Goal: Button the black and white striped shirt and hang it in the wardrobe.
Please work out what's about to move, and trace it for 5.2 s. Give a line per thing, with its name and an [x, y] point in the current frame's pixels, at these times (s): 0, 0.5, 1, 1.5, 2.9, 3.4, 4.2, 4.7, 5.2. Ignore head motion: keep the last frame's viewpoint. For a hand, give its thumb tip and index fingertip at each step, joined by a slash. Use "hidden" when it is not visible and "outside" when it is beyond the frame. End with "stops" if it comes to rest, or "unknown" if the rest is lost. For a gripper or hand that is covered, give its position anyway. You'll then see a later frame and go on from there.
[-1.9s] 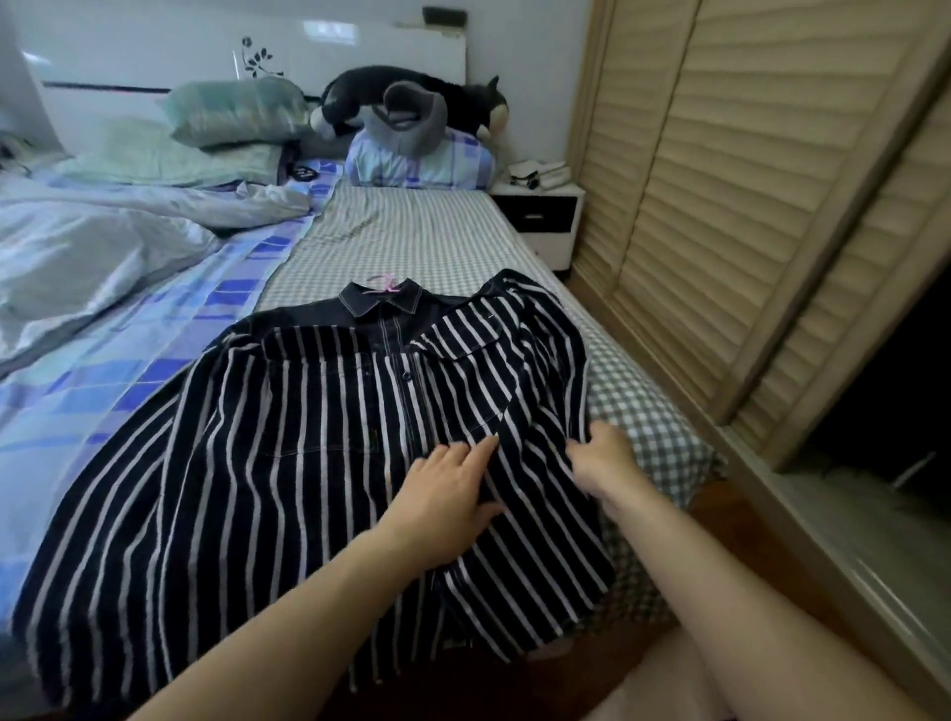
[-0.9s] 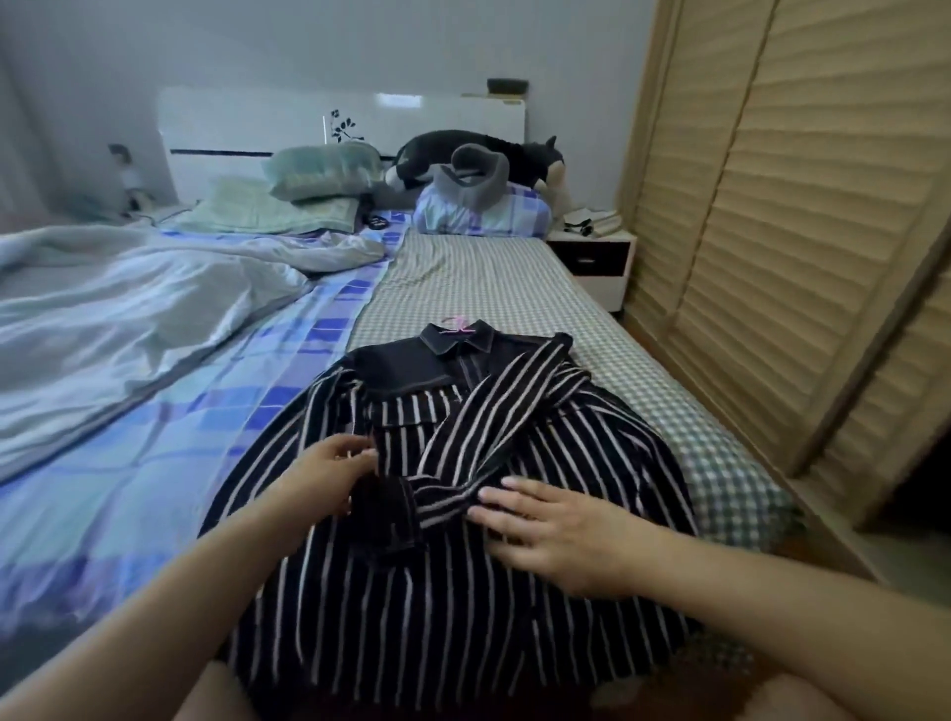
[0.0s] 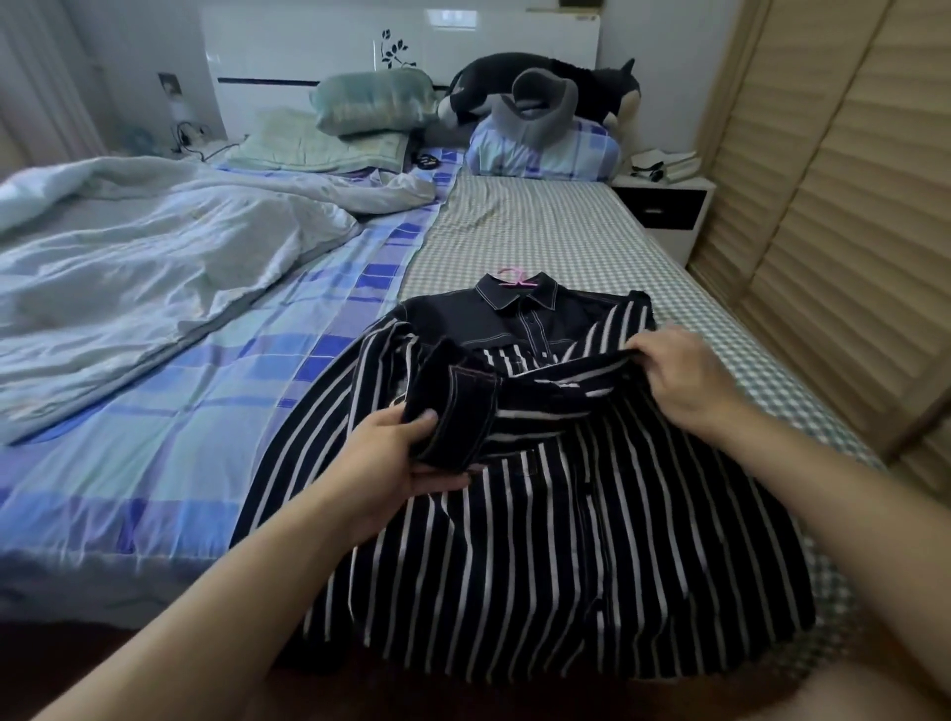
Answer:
black and white striped shirt: [528, 461] [509, 458] [512, 445] stops
left hand: [440, 414]/[468, 411] [427, 402]/[428, 377] [484, 406]/[497, 398] [502, 405]/[503, 411] [501, 432]/[507, 426] [500, 414]/[508, 412] [491, 426]/[499, 422] [487, 432]/[501, 427] [484, 436]/[497, 408]
right hand: [642, 355]/[625, 357] [602, 425]/[580, 400] [500, 438]/[502, 414] [512, 418]/[512, 413] [512, 431]/[522, 428] [517, 430]/[502, 412] [509, 429]/[503, 422] [518, 428]/[501, 421] [522, 426]/[507, 398]

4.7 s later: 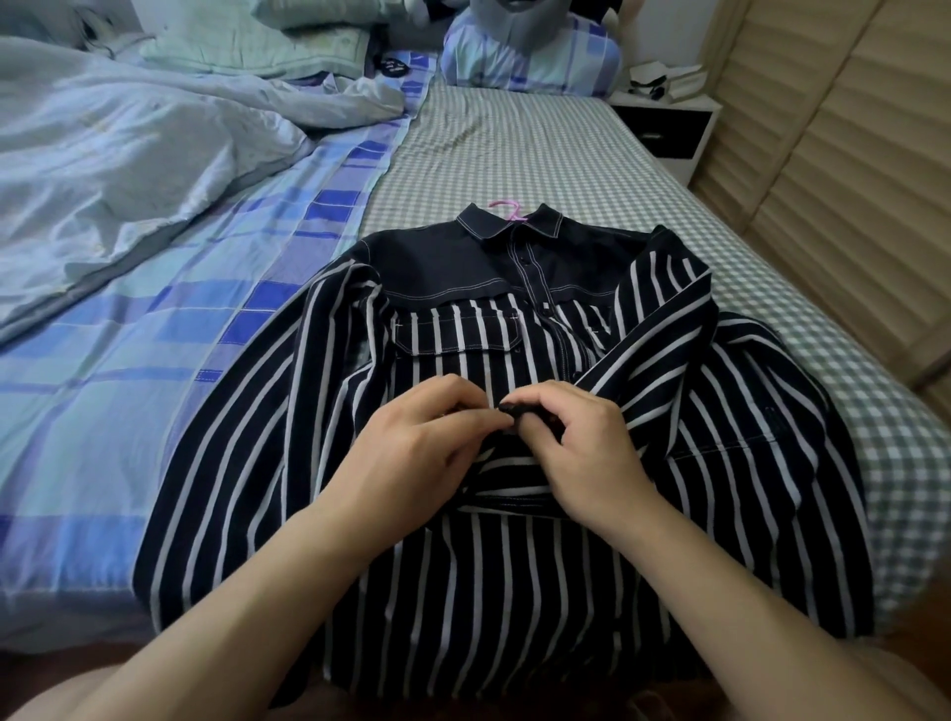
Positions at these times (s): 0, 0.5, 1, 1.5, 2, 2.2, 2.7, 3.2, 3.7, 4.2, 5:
left hand: [482, 418]/[501, 411] [478, 424]/[493, 384] [443, 398]/[432, 404] [477, 349]/[464, 307] [420, 435]/[405, 389] [424, 463]/[413, 421] [441, 453]/[458, 472] [432, 457]/[446, 466] [430, 450]/[433, 459] [422, 446]/[444, 470] [420, 454]/[442, 481]
right hand: [522, 410]/[499, 400] [528, 408]/[508, 370] [571, 398]/[541, 387] [505, 352]/[507, 342] [441, 455]/[465, 438] [456, 430]/[460, 436] [470, 410]/[472, 448] [459, 426]/[440, 453] [477, 452]/[433, 446] [463, 461]/[415, 454] [439, 466]/[434, 466]

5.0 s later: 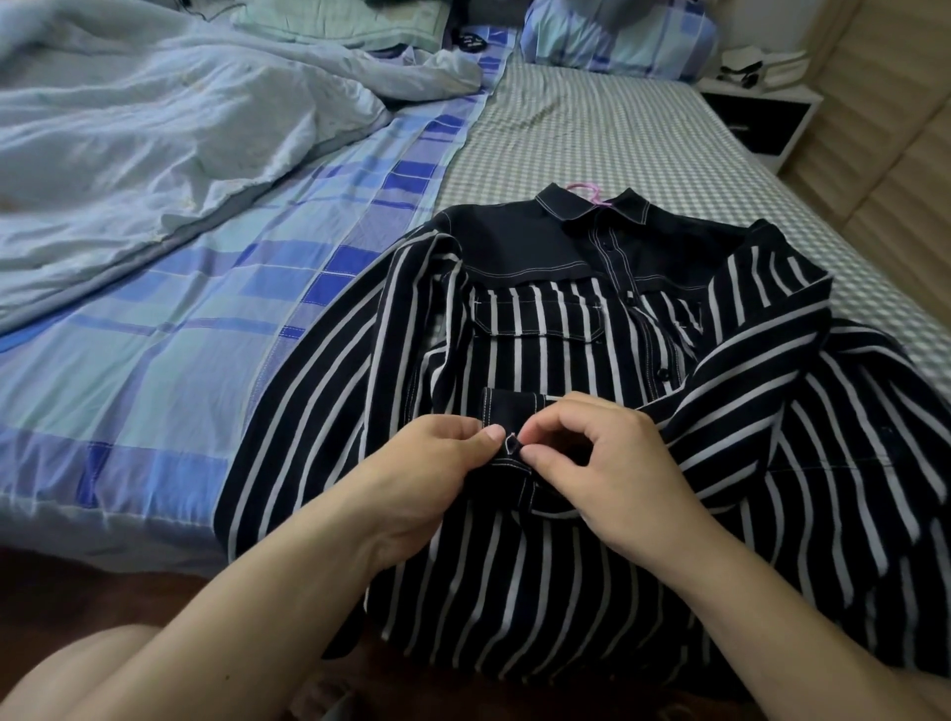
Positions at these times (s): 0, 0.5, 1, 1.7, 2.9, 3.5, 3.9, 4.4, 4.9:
black and white striped shirt: [587, 416] [588, 416] [590, 416] [589, 420] [587, 417] [590, 427] [581, 449] [595, 505] [741, 469]
left hand: [499, 432]/[516, 463] [502, 455]/[509, 469] [515, 462]/[520, 478] [518, 439]/[529, 459] [519, 437]/[511, 476] [526, 446]/[483, 487] [294, 439]/[251, 442] [229, 376]/[279, 397] [572, 302]/[545, 207]
right hand: [521, 447]/[518, 445] [519, 455]/[524, 446] [526, 462]/[528, 447] [529, 452]/[535, 448] [530, 456]/[543, 456] [524, 505]/[527, 402] [603, 342]/[603, 325] [490, 397]/[498, 336] outside/[948, 164]

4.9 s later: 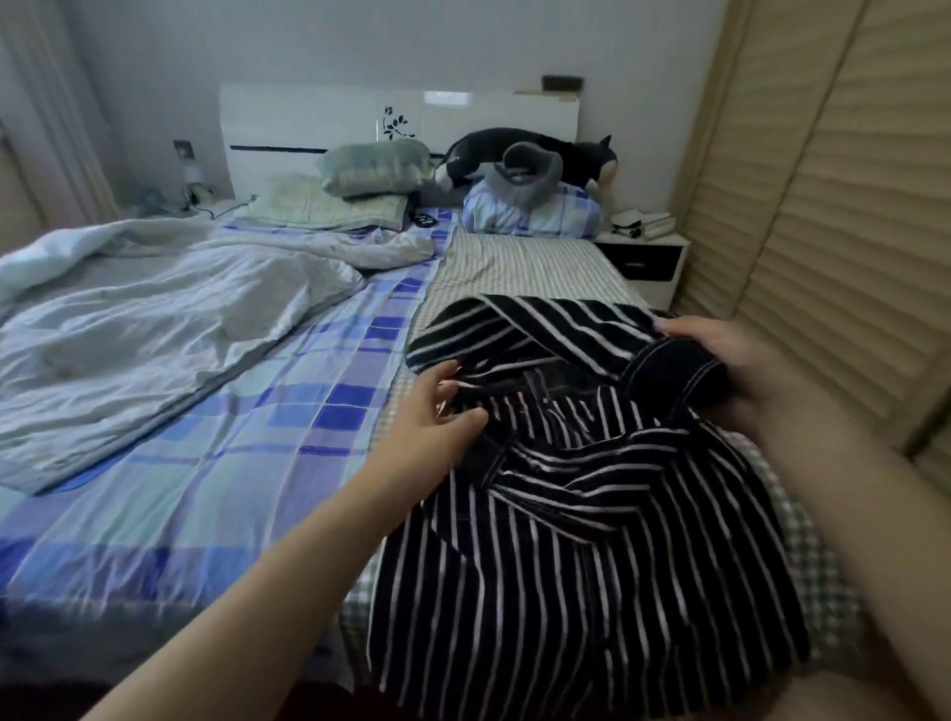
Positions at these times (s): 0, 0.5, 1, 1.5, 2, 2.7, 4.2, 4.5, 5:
black and white striped shirt: [580, 491] [560, 503] [571, 498] [570, 507] [569, 499] [573, 486] [564, 476] stops
left hand: [480, 411]/[463, 364] [524, 470]/[526, 426] [524, 422]/[518, 346] [541, 465]/[571, 417] [435, 431]/[467, 412] [555, 544]/[530, 529] [543, 543]/[542, 539] [540, 538]/[528, 530] [535, 531]/[539, 527]
right hand: [650, 327]/[637, 334] [650, 511]/[651, 439] [765, 390]/[737, 392] [776, 482]/[749, 406] [654, 560]/[598, 516] [568, 525]/[570, 522] [546, 534]/[545, 539] [546, 538]/[543, 536] [543, 540]/[540, 528]

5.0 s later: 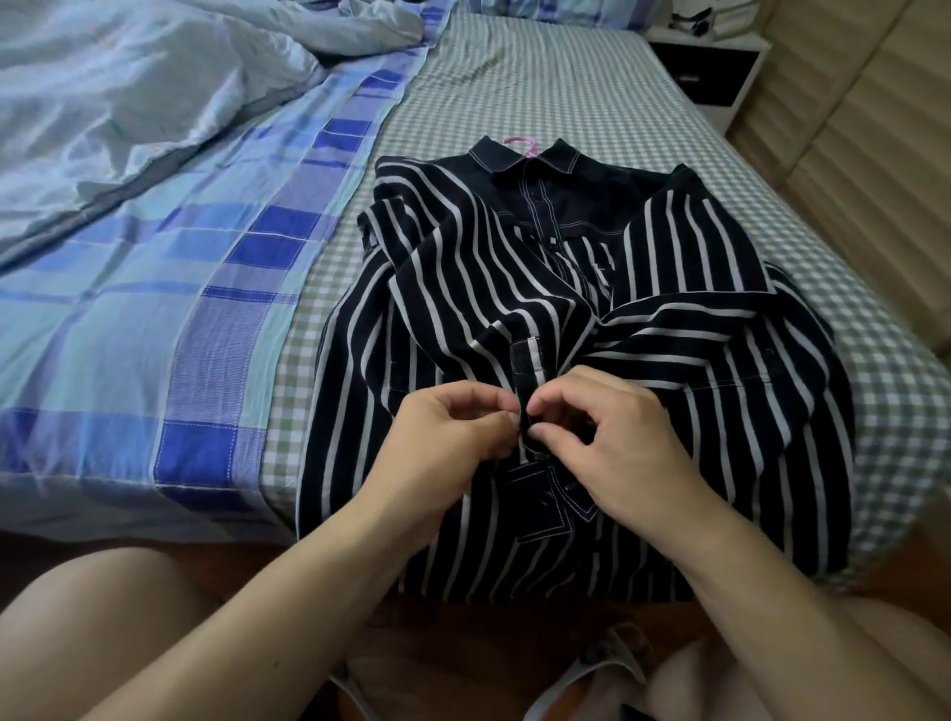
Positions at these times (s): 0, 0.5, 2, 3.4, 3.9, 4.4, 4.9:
left hand: [519, 419]/[525, 415] [507, 419]/[481, 399] [507, 429]/[497, 407] [466, 425]/[461, 468] [471, 423]/[479, 441] [469, 428]/[482, 420] [468, 432]/[462, 459]
right hand: [529, 431]/[526, 417] [529, 423]/[522, 411] [538, 425]/[532, 421] [505, 436]/[517, 449] [494, 416]/[477, 417] [504, 415]/[475, 417] [486, 438]/[479, 417]

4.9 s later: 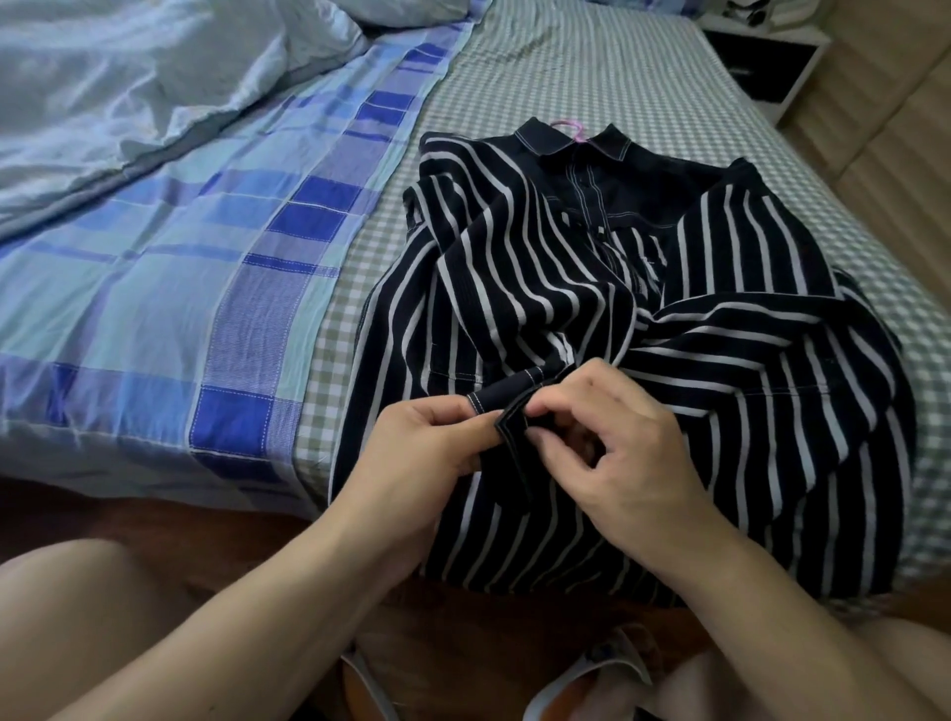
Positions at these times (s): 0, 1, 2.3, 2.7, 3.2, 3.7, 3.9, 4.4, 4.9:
black and white striped shirt: [612, 342] [612, 343] [612, 342] [624, 352] [606, 343] [590, 334] [600, 300] outside hidden
pink clothes hanger: [575, 134] [575, 134] [575, 134] [575, 134] [575, 134] [574, 137] [595, 52] hidden hidden
left hand: [517, 421]/[505, 449] [508, 413]/[507, 438] [514, 417]/[517, 435] [463, 364]/[427, 461] [548, 172]/[540, 133] [503, 234]/[506, 217] [483, 230]/[476, 233] unknown
right hand: [531, 429]/[527, 407] [543, 415]/[535, 396] [528, 443]/[529, 419] [613, 374]/[597, 352] [687, 171]/[663, 168] [633, 175]/[639, 181] [666, 100]/[678, 108] unknown

